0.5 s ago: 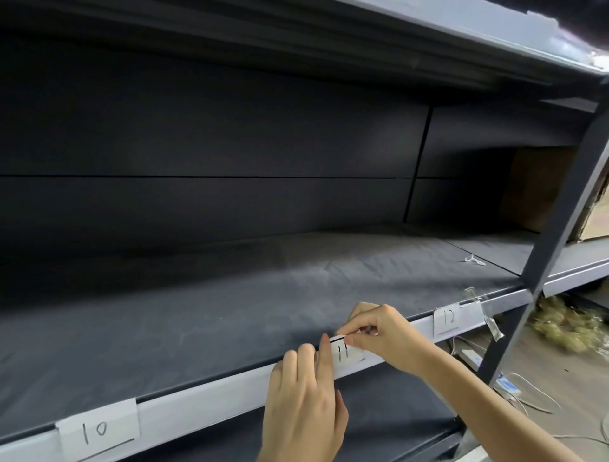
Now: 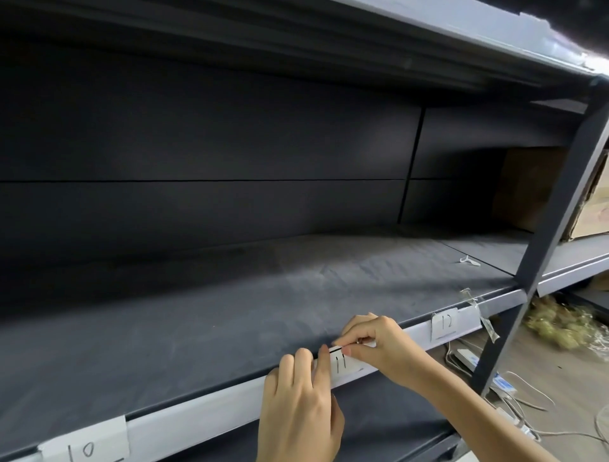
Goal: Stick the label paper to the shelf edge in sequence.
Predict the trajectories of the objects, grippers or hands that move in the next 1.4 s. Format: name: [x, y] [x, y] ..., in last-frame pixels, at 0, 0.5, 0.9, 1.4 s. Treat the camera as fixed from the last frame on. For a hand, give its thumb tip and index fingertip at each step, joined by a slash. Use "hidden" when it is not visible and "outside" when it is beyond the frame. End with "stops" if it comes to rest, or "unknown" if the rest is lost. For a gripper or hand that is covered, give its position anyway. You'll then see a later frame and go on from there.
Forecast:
left hand: [320, 399]/[319, 362] [317, 428]/[320, 368] [318, 413]/[327, 367] [311, 372]/[328, 354]

